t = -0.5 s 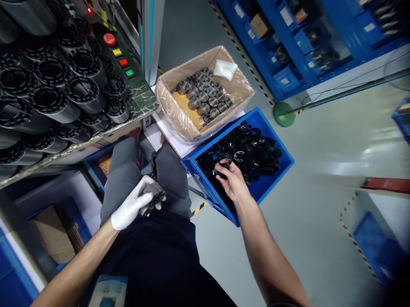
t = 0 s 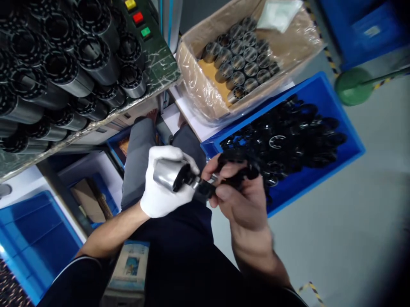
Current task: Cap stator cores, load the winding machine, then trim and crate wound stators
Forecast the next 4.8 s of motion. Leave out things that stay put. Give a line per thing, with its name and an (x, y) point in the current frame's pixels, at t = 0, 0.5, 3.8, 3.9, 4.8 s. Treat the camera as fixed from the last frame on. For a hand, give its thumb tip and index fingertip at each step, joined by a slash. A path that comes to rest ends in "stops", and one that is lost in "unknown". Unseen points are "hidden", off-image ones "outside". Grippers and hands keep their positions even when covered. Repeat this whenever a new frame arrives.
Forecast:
handful of black plastic end caps: (234, 170) (208, 177) (200, 189) (235, 179) (220, 175)
left hand: (213, 195)/(177, 158) (152, 160)/(174, 156) (159, 157)/(176, 168) (168, 159)/(180, 171) (159, 158)/(180, 161)
right hand: (209, 188)/(222, 175) (182, 187)/(186, 171) (189, 187)/(183, 171) (224, 175)/(213, 166) (206, 185)/(223, 167)

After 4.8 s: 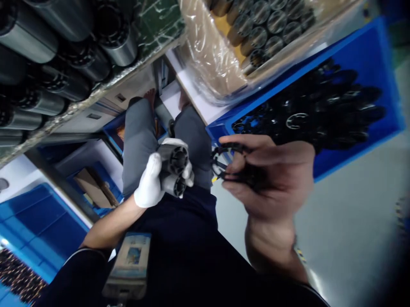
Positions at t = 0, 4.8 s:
pair of steel stator cores: (174, 169) outside

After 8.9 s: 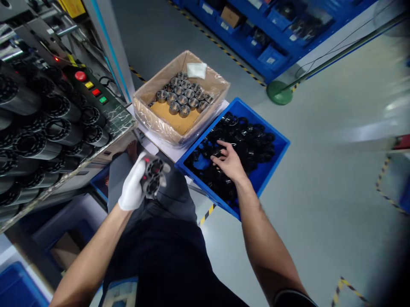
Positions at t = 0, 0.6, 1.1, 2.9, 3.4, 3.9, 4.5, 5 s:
pair of steel stator cores: (152, 177) (136, 207) (130, 213) hidden (122, 206) (153, 204) (144, 201) (143, 210)
handful of black plastic end caps: (218, 153) (147, 217) (144, 200) (142, 225) (156, 216) (193, 188) (209, 161) (161, 209)
left hand: (143, 158)/(158, 164) (114, 190)/(143, 184) (114, 200)/(136, 189) unknown
right hand: (208, 155)/(214, 142) (141, 228)/(131, 207) (142, 197)/(126, 199) (133, 225)/(119, 224) (142, 221)/(140, 201) (175, 184)/(176, 182) (200, 162)/(202, 163) (148, 211)/(138, 195)

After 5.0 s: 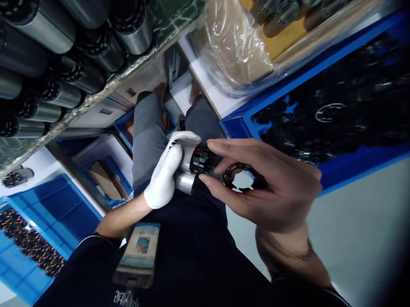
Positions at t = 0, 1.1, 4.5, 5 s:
pair of steel stator cores: (191, 167) (172, 155) outside hidden
handful of black plastic end caps: (240, 177) (229, 171) hidden hidden
left hand: (174, 142)/(196, 140) (181, 153)/(185, 135) outside unknown

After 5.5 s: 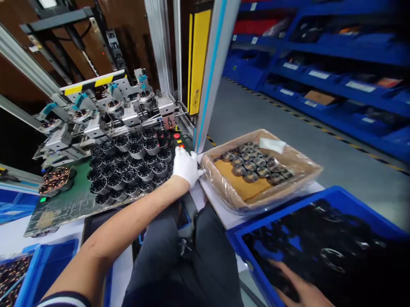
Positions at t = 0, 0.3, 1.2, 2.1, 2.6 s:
handful of black plastic end caps: hidden hidden (280, 278) (296, 272) (209, 294)

